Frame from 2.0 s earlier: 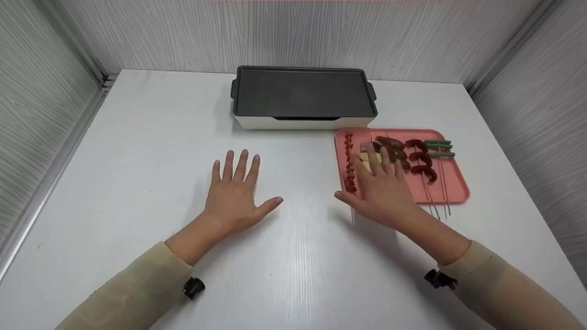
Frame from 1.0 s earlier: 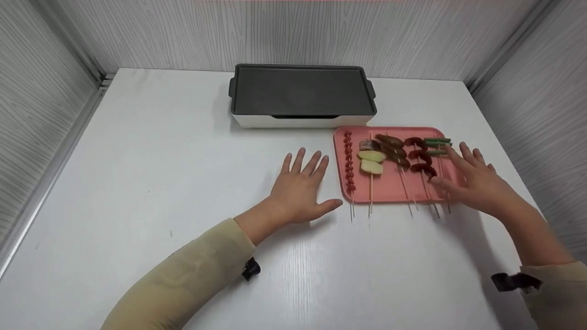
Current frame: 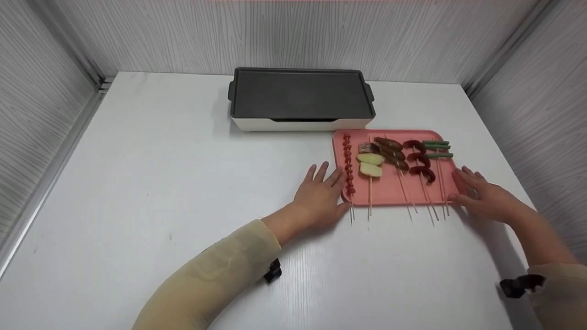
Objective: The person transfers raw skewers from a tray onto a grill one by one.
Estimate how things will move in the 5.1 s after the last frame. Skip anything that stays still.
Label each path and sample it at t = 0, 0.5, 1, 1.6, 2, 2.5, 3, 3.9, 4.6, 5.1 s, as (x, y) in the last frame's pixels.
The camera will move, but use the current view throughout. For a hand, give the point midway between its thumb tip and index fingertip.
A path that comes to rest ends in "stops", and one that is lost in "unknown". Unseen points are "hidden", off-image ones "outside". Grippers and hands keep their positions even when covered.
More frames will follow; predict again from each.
pink plastic tray: (399, 167) (399, 166) (380, 169) (348, 171) (330, 171) (311, 170) (298, 169) stops
green vegetable skewer: (439, 161) (440, 160) (423, 163) (392, 164) (375, 164) (357, 164) (345, 162) stops
dark red curved sausage skewer: (419, 168) (426, 164) (408, 167) (373, 170) (353, 170) (336, 170) (323, 168) stops
brown meat skewer: (393, 158) (395, 157) (377, 158) (347, 160) (328, 160) (311, 160) (298, 158) stops
skewer of small red meat pieces: (349, 170) (349, 169) (329, 171) (296, 173) (280, 174) (264, 173) (252, 172) stops
left hand: (344, 184) (343, 182) (322, 184) (287, 188) (271, 190) (253, 190) (241, 187) (241, 184) unknown
right hand: (448, 179) (445, 179) (426, 183) (395, 185) unknown

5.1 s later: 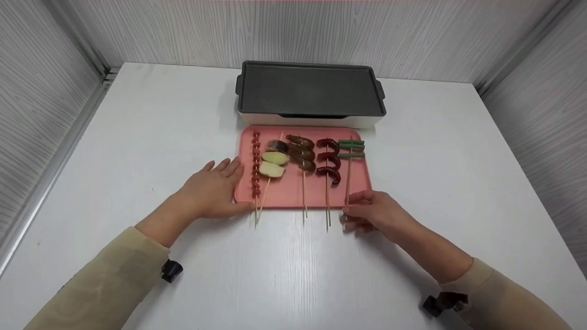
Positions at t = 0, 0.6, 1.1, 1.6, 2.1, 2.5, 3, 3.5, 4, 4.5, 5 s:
green vegetable skewer: (349, 160) (361, 153) (375, 132) (389, 96) (381, 81) (374, 82) (366, 88) stops
right hand: (340, 202) (354, 202) (369, 184) (380, 147) (375, 125) (372, 121) (368, 117) (366, 117) (369, 122) (378, 145) (361, 178)

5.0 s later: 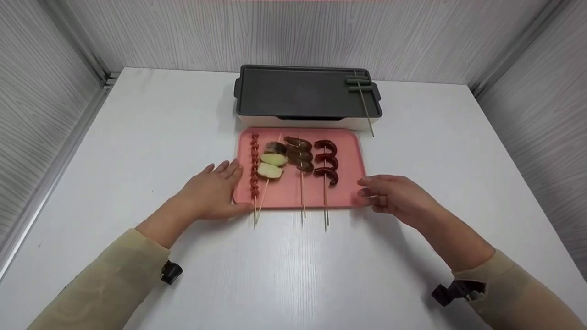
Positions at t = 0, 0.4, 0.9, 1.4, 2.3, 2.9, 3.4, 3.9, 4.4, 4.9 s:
dark red curved sausage skewer: (325, 168) (325, 168) (325, 168) (325, 167) (327, 166) (328, 163) (330, 161) (331, 153) (339, 104) (336, 86)
right hand: (358, 179) (338, 195) (330, 199) (324, 201) (323, 205) (324, 203) (326, 204) (330, 197) (335, 153) (328, 124)

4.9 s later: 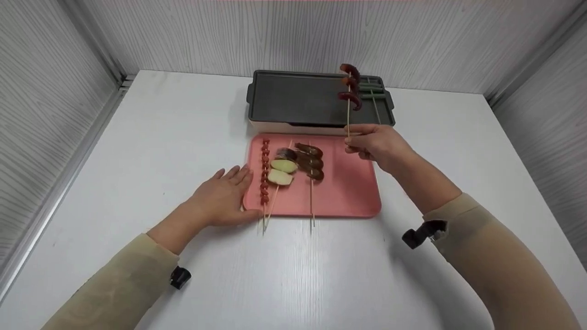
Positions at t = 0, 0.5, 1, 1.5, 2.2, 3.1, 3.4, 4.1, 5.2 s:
right hand: (341, 132) (336, 126) (337, 126) (342, 129) (346, 172) (316, 208) (310, 209) (305, 212) (316, 209)

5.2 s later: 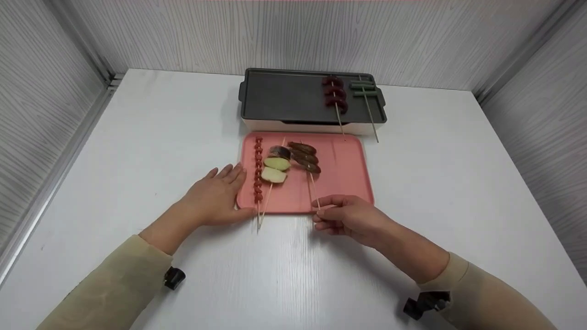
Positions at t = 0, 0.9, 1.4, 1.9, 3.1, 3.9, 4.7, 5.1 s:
brown meat skewer: (306, 160) (308, 152) (300, 120) (304, 95) (309, 96) stops
right hand: (310, 206) (319, 205) (310, 178) (302, 142) (305, 129) (320, 141) (351, 177) (348, 187)

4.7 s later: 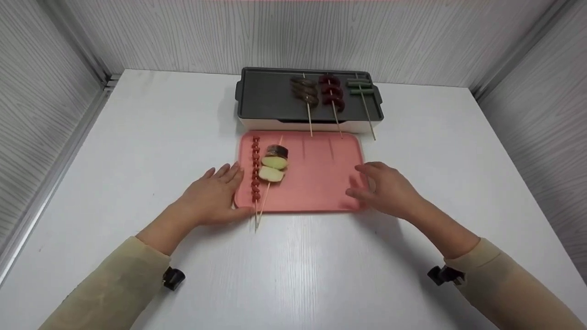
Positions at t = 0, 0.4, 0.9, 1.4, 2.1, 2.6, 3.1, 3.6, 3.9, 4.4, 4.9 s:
skewer of small red meat pieces: (256, 173) (256, 173) (256, 173) (256, 173) (256, 172) (256, 172) (254, 169) (259, 166) (262, 162) (260, 143) (257, 105)

